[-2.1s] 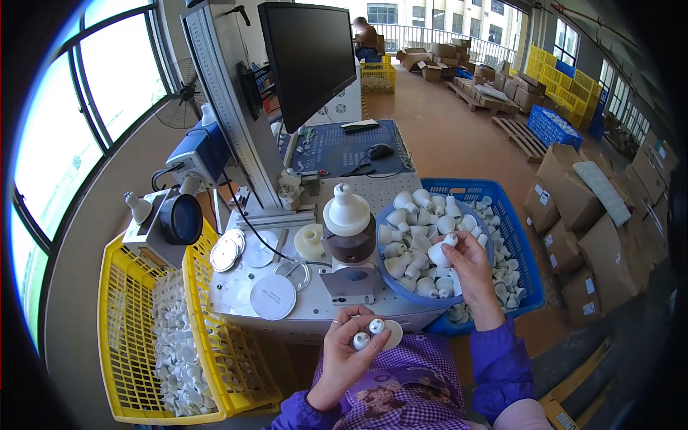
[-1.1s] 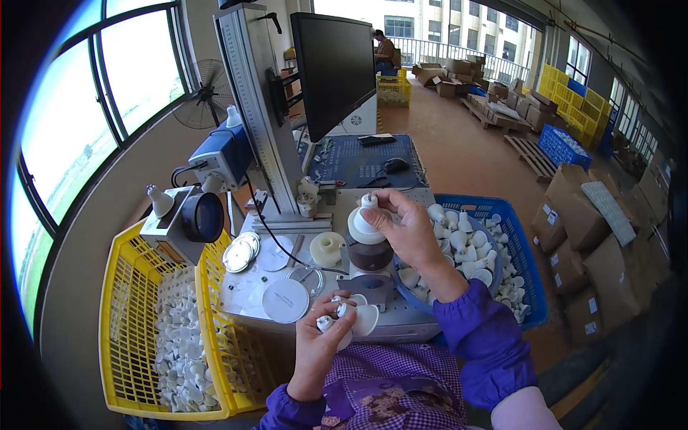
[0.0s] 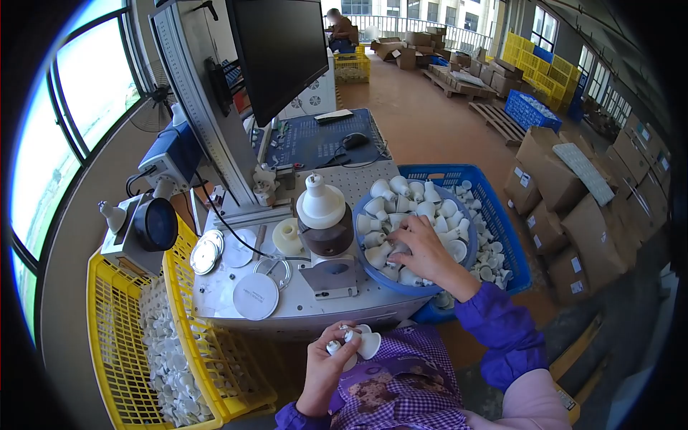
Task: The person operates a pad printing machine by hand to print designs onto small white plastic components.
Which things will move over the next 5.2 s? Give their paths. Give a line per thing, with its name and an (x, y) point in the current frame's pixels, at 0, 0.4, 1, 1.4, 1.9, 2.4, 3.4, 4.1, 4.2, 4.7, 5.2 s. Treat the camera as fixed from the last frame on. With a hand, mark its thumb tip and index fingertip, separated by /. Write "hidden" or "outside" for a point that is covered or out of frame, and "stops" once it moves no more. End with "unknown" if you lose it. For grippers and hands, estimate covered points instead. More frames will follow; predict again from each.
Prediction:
pair of white plastic lamp housings: (353, 345) (355, 346) (176, 364) hidden hidden hidden hidden hidden hidden hidden hidden
white plastic lamp housing: (358, 330) (362, 331) (179, 353) hidden hidden hidden hidden hidden hidden hidden hidden
white plastic lamp housing: (317, 196) (317, 196) (317, 196) (317, 196) (316, 197) (282, 267) (321, 289) (336, 318) (337, 320) (349, 326) (329, 327)
white plastic lamp housing: (397, 254) (372, 257) (396, 240) (399, 235) (391, 220) (318, 196) stops
white plastic lamp housing: hidden hidden hidden hidden hidden hidden hidden (397, 259) (397, 256) (409, 248) (406, 256)
left hand: (357, 340)/(359, 335) (360, 341)/(362, 335) (174, 357)/(173, 353) (217, 311)/(207, 303) (326, 192)/(305, 179) (274, 266)/(264, 251) (318, 288)/(312, 276) (334, 314)/(331, 305) (333, 316)/(330, 306) (341, 321)/(344, 311) (341, 308)/(338, 304)
right hand: (395, 255)/(395, 240) (378, 255)/(381, 244) (398, 241)/(398, 230) (402, 232)/(401, 218) (390, 219)/(391, 204) (307, 196)/(314, 181) (312, 196)/(308, 178) (405, 257)/(392, 252) (406, 258)/(396, 250) (408, 250)/(405, 235) (406, 253)/(402, 242)

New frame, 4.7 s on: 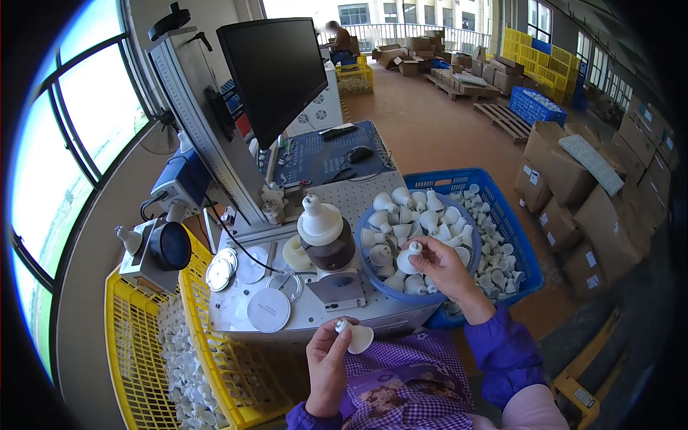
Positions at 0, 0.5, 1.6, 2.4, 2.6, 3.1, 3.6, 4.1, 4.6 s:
white plastic lamp housing: (355, 335) (335, 337) (288, 311) (313, 331) (331, 337) (340, 350) (350, 356) (344, 349) (308, 224)
white plastic lamp housing: (316, 215) (316, 215) (306, 293) (332, 318) (352, 325) (364, 338) (377, 344) (372, 336) (336, 222)
white plastic lamp housing: (410, 258) (407, 266) (315, 215) (316, 215) (316, 215) (316, 215) (316, 215) (316, 215) (319, 203)
white plastic lamp housing: hidden hidden hidden hidden hidden (386, 258) (410, 273) (412, 279) (395, 236)
left hand: (344, 331)/(346, 321) (343, 319)/(340, 314) (301, 291)/(291, 280) (330, 314)/(324, 306) (349, 322)/(344, 316) (361, 334)/(357, 328) (377, 343)/(372, 334) (373, 335)/(365, 323) (336, 211)/(323, 206)
right hand: (407, 260)/(405, 246) (405, 264)/(402, 253) (306, 215)/(316, 195) (367, 201)/(366, 185) (394, 246)/(390, 231) (393, 255)/(392, 246) (417, 265)/(411, 256) (413, 276)/(409, 265) (391, 235)/(388, 221)

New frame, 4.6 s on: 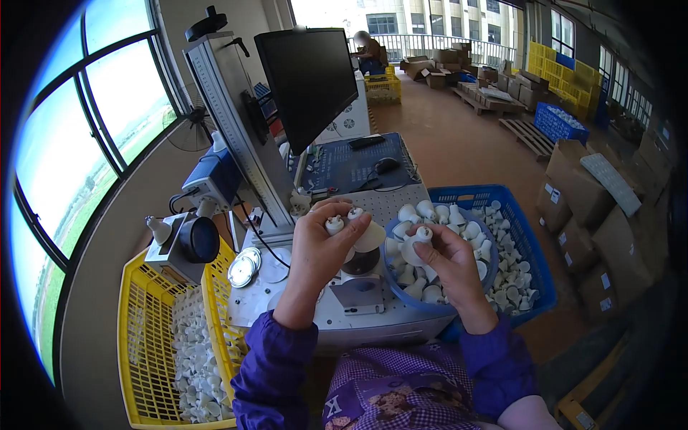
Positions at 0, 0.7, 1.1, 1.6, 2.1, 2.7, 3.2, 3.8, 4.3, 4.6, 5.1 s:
white plastic lamp housing: (338, 229) (264, 322) (266, 332) (182, 359) hidden hidden hidden hidden hidden hidden hidden
white plastic lamp housing: (364, 229) (289, 306) (289, 316) (192, 345) hidden hidden hidden hidden hidden hidden hidden
white plastic lamp housing: (349, 210) (290, 292) (288, 303) hidden hidden hidden hidden hidden hidden hidden hidden
white plastic lamp housing: (418, 246) (346, 223) (346, 222) (346, 222) (346, 222) (346, 222) (346, 222) (322, 293) (341, 305) (346, 309) (356, 326)
white plastic lamp housing: hidden hidden hidden (432, 268) (433, 267) (433, 275) (422, 263) (345, 221) stops
left hand: (367, 218)/(354, 213) (280, 301)/(281, 295) (278, 313)/(280, 308) (182, 342)/(184, 339) (207, 350)/(201, 346) (352, 337)/(350, 328) (350, 226)/(332, 209) (316, 289)/(311, 279) (334, 300)/(331, 292) (340, 304)/(338, 295) (351, 319)/(350, 312)
right hand: (415, 245)/(413, 231) (337, 222)/(344, 205) (339, 224)/(345, 208) (428, 262)/(435, 259) (426, 264)/(431, 257) (437, 269)/(433, 263) (425, 257)/(420, 246) (339, 221)/(342, 205) (342, 222)/(343, 204) (344, 220)/(341, 203) (408, 256)/(404, 243)

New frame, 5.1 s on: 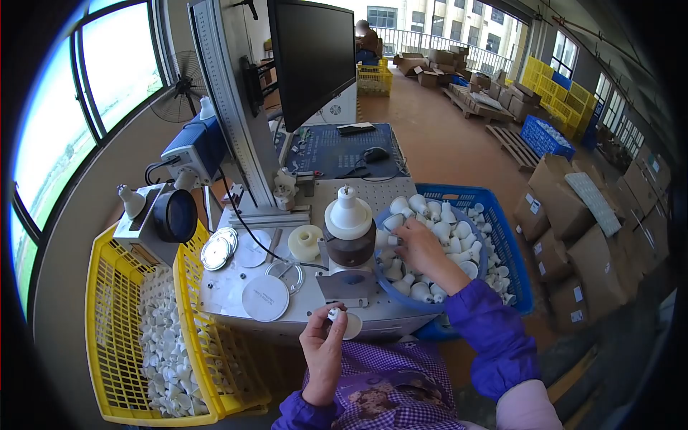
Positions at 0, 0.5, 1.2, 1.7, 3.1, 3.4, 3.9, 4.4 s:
white plastic lamp housing: (344, 321) (343, 326) (377, 346) (369, 348) (291, 299) (299, 304) (304, 326) (338, 347)
white plastic lamp housing: (347, 206) (347, 206) (347, 206) (347, 206) (315, 281) (324, 289) (329, 314) (361, 337)
white plastic lamp housing: (391, 242) (392, 253) (420, 279) (414, 290) (345, 210) stops
left hand: (342, 315)/(341, 307) (341, 319)/(341, 311) (381, 336)/(386, 335) (392, 334)/(382, 339) (316, 280)/(306, 266) (325, 288)/(316, 274) (331, 313)/(324, 302) (365, 337)/(357, 326)
right hand: (399, 250)/(396, 236) (402, 255)/(400, 244) (437, 276)/(436, 267) (426, 289)/(421, 275) (338, 208)/(348, 190) (333, 210)/(351, 197) (406, 202)/(410, 191) (417, 244)/(407, 239)

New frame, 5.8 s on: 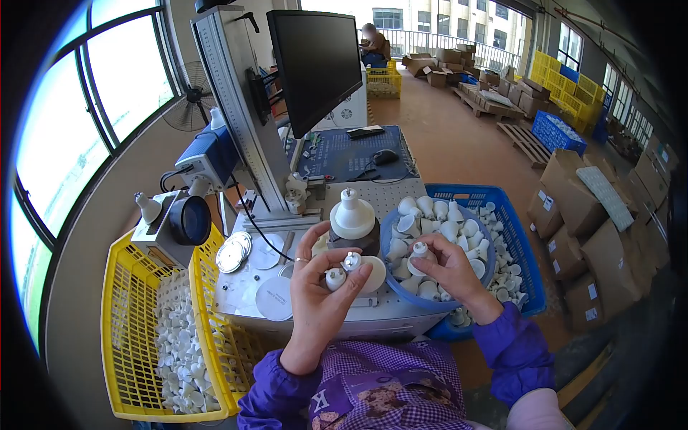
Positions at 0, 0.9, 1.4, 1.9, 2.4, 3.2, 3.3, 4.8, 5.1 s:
white plastic lamp housing: (338, 279) (279, 315) (255, 336) (164, 356) hidden hidden hidden hidden hidden
white plastic lamp housing: (365, 270) (304, 297) (272, 317) (172, 347) hidden hidden hidden hidden hidden
white plastic lamp housing: (350, 209) (297, 282) (268, 307) hidden hidden hidden hidden hidden hidden
white plastic lamp housing: (420, 259) (349, 208) (349, 209) (349, 207) (349, 207) (349, 207) (349, 207) (317, 283) (324, 293)
white plastic lamp housing: hidden hidden hidden hidden (474, 270) (452, 268) (451, 268) (350, 209) (350, 209)
left hand: (369, 269)/(356, 254) (298, 296)/(294, 282) (264, 318)/(264, 311) (165, 343)/(162, 342) (207, 335)/(200, 328) (301, 333)/(302, 327) (304, 333)/(304, 326) (310, 279)/(307, 267) (320, 290)/(318, 279)
right hand: (413, 261)/(414, 247) (348, 210)/(350, 188) (348, 210)/(338, 202) (442, 203)/(439, 193) (481, 283)/(483, 263) (456, 273)/(460, 260) (455, 272)/(459, 260) (339, 206)/(351, 193) (339, 205)/(352, 191)

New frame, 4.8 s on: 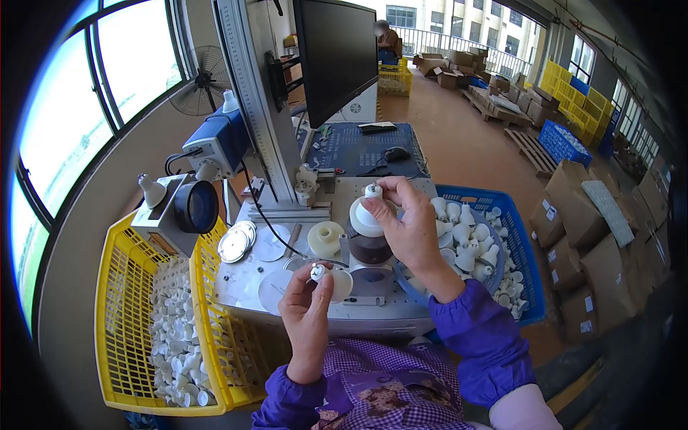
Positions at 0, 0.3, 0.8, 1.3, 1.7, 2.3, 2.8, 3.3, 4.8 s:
white plastic lamp housing: (332, 281) (338, 291) (351, 301) (354, 322) (364, 330) (365, 334) (331, 241) (295, 227) (323, 332)
white plastic lamp housing: (372, 205) (372, 205) (369, 206) (371, 204) (371, 204) (371, 204) (371, 204) (325, 220) (343, 321)
white plastic lamp housing: hidden hidden hidden (472, 287) (468, 287) (473, 288) (467, 289) (388, 204) (364, 206)
left hand: (327, 277)/(324, 264) (336, 288)/(334, 277) (351, 296)/(350, 285) (352, 313)/(355, 308) (363, 322)/(366, 318) (361, 327)/(363, 320) (362, 237)/(350, 224) (331, 222)/(317, 205) (343, 321)/(337, 312)
right hand: (363, 202)/(375, 189) (363, 201)/(377, 187) (367, 205)/(375, 188) (480, 267)/(483, 266) (461, 294)/(472, 282) (465, 292)/(474, 277) (466, 288)/(474, 276) (394, 202)/(401, 186) (481, 260)/(484, 253)

